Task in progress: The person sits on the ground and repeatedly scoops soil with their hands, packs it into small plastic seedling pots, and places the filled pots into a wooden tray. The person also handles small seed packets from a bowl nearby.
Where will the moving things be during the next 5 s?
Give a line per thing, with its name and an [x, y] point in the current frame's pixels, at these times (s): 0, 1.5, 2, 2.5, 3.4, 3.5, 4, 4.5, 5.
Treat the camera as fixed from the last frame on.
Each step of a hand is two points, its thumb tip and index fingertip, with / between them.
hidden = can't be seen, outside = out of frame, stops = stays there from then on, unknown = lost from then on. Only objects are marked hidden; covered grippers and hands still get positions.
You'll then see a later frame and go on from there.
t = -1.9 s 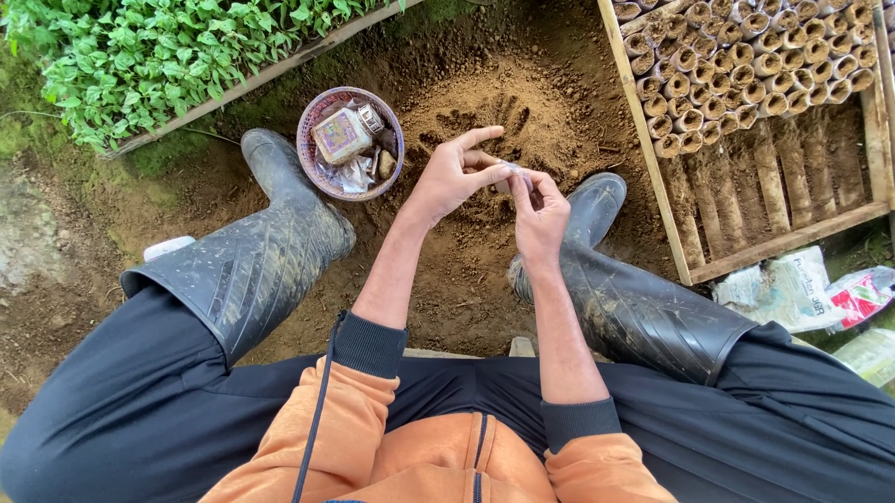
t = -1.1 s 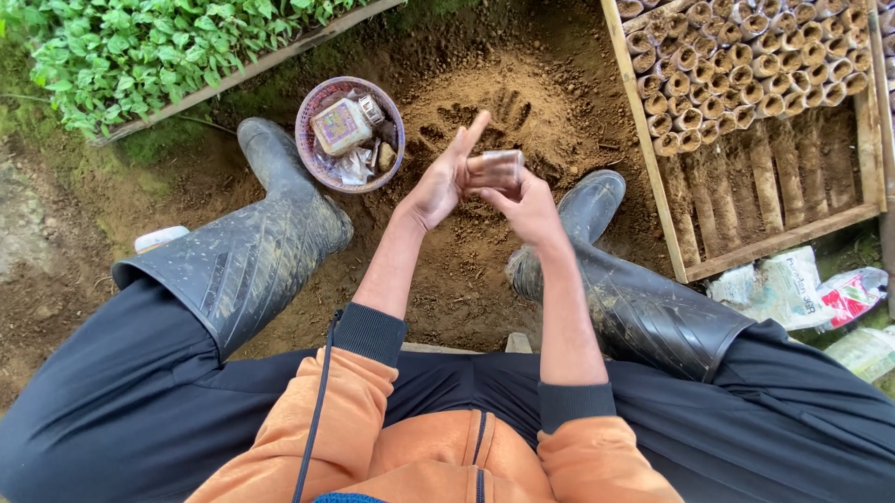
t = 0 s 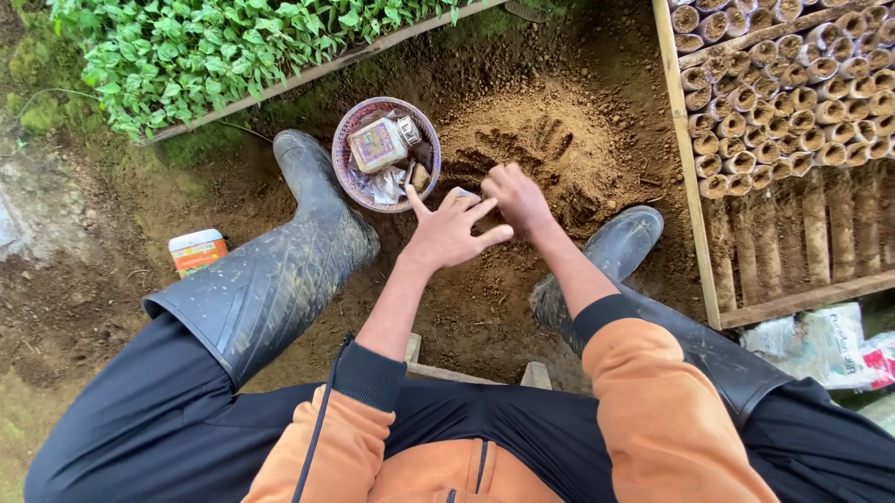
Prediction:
small clear plastic seedling pot: [463, 198] [492, 209] [487, 214] [485, 211] [485, 217] [486, 214] [489, 217] [484, 213] [487, 209]
left hand: [508, 229]/[491, 205] [503, 238]/[494, 227] [500, 242]/[490, 228] [498, 241]/[488, 226] [501, 243]/[492, 233] [502, 243]/[491, 231] [499, 239]/[496, 219] [496, 239]/[488, 226] [502, 240]/[494, 227]
right hand: [492, 186]/[491, 184] [505, 223]/[493, 175] [512, 206]/[487, 174] [512, 198]/[500, 187] [519, 243]/[533, 197] [512, 237]/[522, 197] [498, 232]/[486, 198] [503, 235]/[495, 178] [511, 206]/[505, 193]

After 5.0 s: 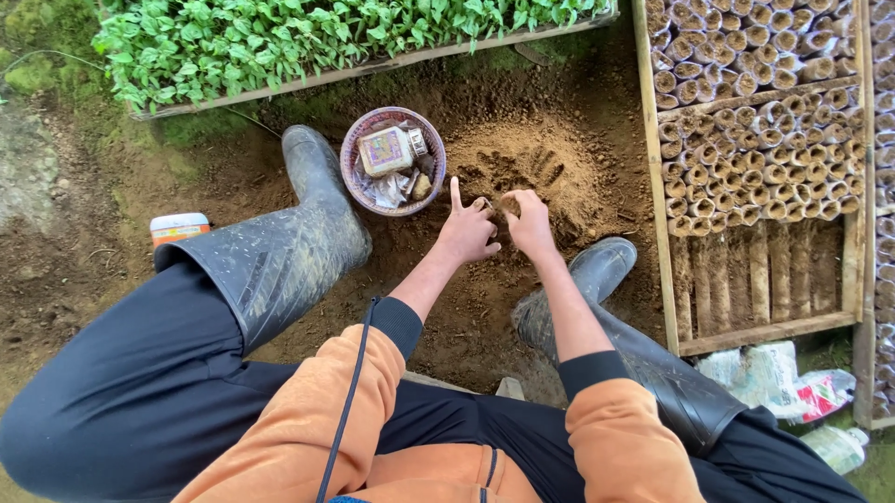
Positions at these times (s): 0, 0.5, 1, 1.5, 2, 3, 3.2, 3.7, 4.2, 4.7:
small clear plastic seedling pot: [484, 215] [493, 220] [477, 182] [472, 184] [483, 220] [477, 218] [478, 217] [483, 230] [463, 235] [466, 229]
left hand: [496, 245]/[488, 233] [499, 249]/[495, 232] [480, 205]/[488, 208] [471, 201]/[480, 206] [481, 239]/[483, 236] [481, 240]/[481, 234] [481, 240]/[481, 234] [484, 244]/[481, 234] [471, 229]/[473, 238] [456, 211]/[468, 221]
right hand: [505, 215]/[502, 202] [513, 232]/[494, 194] [450, 293]/[437, 267] [475, 228]/[484, 197] [503, 209]/[495, 192] [506, 246]/[513, 204] [511, 237]/[508, 214] [496, 234]/[477, 203] [488, 224]/[485, 208] [461, 238]/[460, 227]

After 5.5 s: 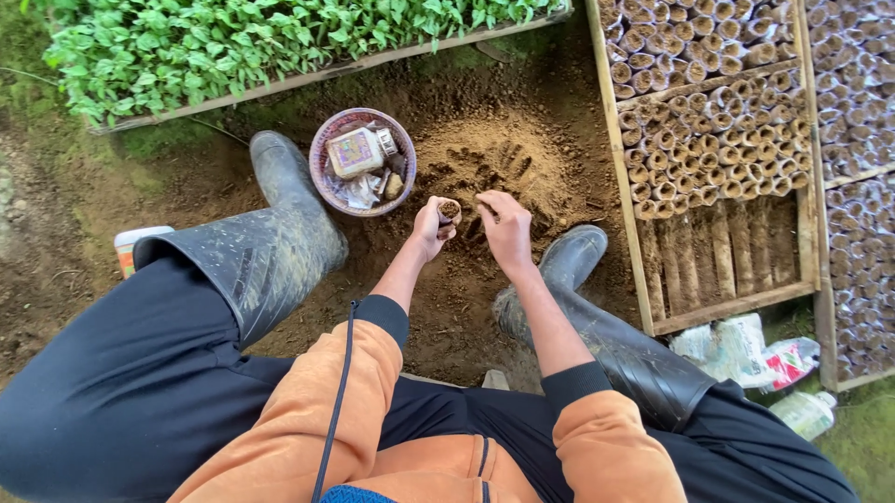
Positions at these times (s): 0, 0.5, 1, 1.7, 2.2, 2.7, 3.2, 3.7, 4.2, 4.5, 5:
small clear plastic seedling pot: [447, 212] [470, 208] [480, 207] [477, 203] [478, 202] [481, 202] [473, 197] [466, 195] [452, 195] [466, 196] [485, 192]
left hand: [447, 198]/[458, 206] [468, 188]/[480, 197] [487, 190]/[484, 201] [487, 181]/[474, 197] [484, 177]/[471, 198] [485, 182]/[482, 196] [481, 176]/[483, 192] [465, 178]/[475, 187] [451, 175]/[459, 184] [468, 174]/[471, 186] [484, 173]/[496, 178]
right hand: [479, 205]/[475, 195] [476, 217]/[484, 191] [472, 217]/[481, 206] [482, 213]/[481, 202] [483, 213]/[484, 199] [469, 215]/[482, 210] [485, 209]/[478, 201] [506, 194]/[493, 170] [490, 197]/[486, 191] [467, 201]/[473, 171] [486, 211]/[494, 189]

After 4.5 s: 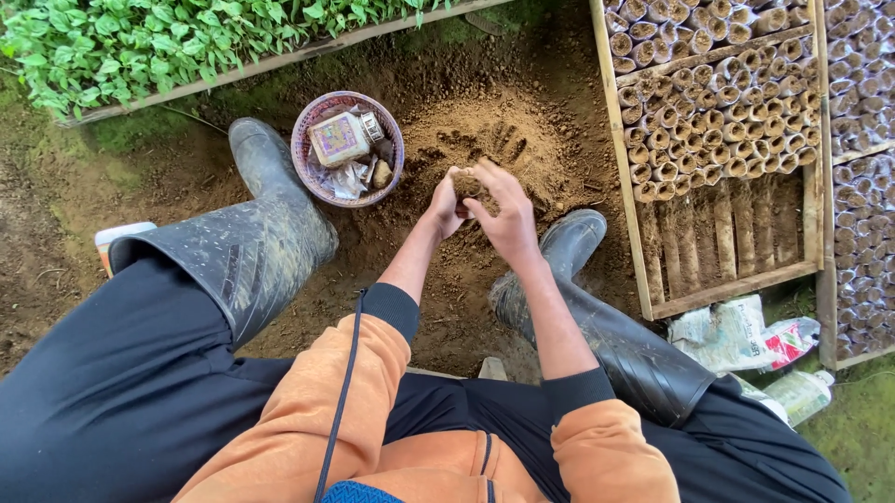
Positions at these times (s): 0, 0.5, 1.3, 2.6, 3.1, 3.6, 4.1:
small clear plastic seedling pot: [466, 190] [485, 187] [482, 193] [482, 195] [479, 194] stops
left hand: [468, 167]/[471, 179] [484, 166]/[497, 171] [483, 169]/[494, 179] [476, 174]/[491, 185] [474, 170]/[489, 185] stops
right hand: [466, 197]/[473, 167] [486, 207]/[494, 184] [474, 216]/[488, 180] [469, 215]/[476, 185] [469, 212]/[474, 184] [474, 211]/[474, 185] [473, 209]/[466, 184]

